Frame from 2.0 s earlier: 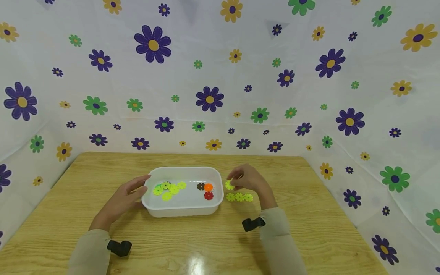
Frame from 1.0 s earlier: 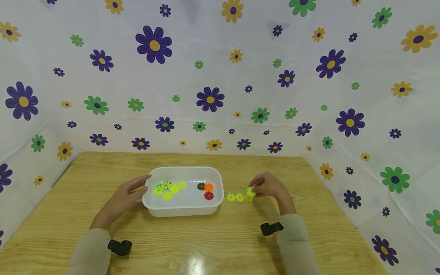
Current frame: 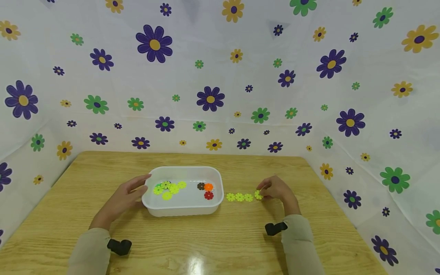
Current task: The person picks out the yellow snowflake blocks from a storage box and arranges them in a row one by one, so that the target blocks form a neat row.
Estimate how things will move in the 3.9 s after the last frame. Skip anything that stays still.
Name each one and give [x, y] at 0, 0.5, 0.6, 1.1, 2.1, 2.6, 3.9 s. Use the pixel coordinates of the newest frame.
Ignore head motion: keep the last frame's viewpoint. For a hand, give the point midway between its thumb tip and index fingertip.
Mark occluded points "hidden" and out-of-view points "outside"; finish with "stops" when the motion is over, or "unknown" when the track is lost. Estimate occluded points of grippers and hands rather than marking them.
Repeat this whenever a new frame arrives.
right hand: [259, 190] [260, 192] [259, 192] [259, 193] [256, 187] [246, 182] [201, 179]

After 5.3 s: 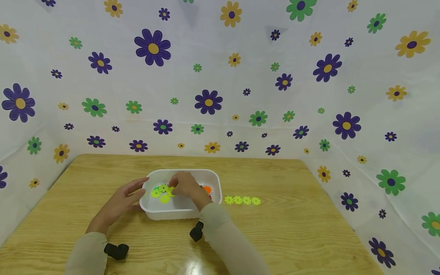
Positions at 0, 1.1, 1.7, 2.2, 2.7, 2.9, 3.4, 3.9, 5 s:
yellow snowflake block: [171, 192] [175, 196] [184, 189] [193, 186] [205, 186] [211, 186] [226, 187] [241, 187] [261, 193]
right hand: [174, 189] [177, 190] [187, 184] [194, 182] [207, 182] [213, 182] [228, 182] [243, 183] [262, 190]

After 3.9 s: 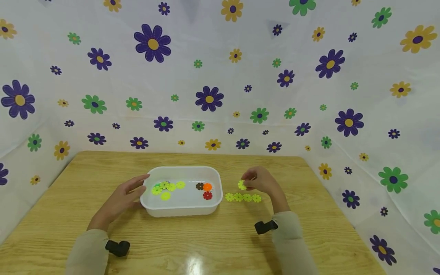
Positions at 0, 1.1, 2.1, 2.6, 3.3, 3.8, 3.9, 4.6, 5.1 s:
yellow snowflake block: [242, 185] [262, 191] [266, 196] stops
right hand: [244, 180] [263, 187] [268, 192] [267, 192] [267, 193] [265, 188] [263, 186] [227, 179] [209, 180]

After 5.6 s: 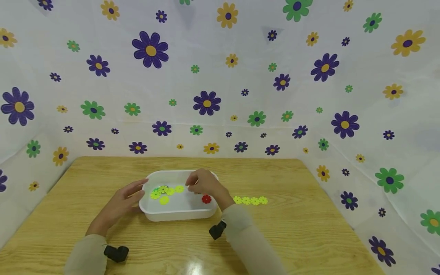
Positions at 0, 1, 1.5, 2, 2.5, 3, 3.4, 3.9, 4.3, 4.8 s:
yellow snowflake block: [164, 200] [164, 200] [164, 201] [163, 200] [162, 200] [164, 202] [165, 203] [170, 201] [181, 191] [202, 186]
right hand: [190, 186] [169, 195] [166, 195] [167, 197] [167, 199] [168, 200] [169, 200] [173, 196] [184, 186] [204, 182]

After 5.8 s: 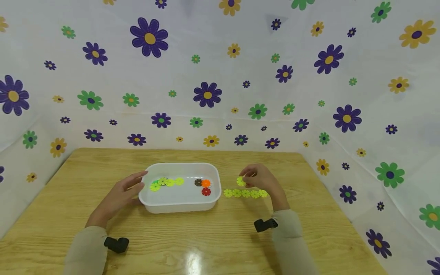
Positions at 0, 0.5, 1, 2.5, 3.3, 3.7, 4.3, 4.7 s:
yellow snowflake block: [241, 181] [257, 184] [267, 185] [271, 193] stops
right hand: [242, 177] [258, 179] [268, 181] [272, 188] [264, 179] [243, 173] [213, 170] [197, 175]

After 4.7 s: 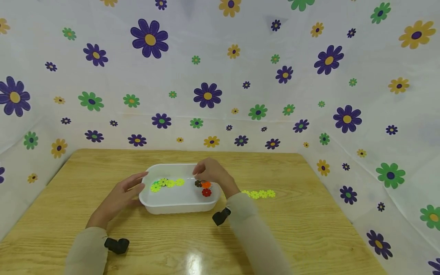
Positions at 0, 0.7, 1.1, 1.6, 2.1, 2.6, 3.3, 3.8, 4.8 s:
yellow snowflake block: [179, 182] [179, 182] [178, 186] [180, 189] [189, 183] [203, 180] [226, 180] [246, 182] [277, 188]
right hand: [197, 175] [181, 181] [182, 185] [183, 185] [191, 179] [205, 176] [228, 175] [247, 177] [278, 183]

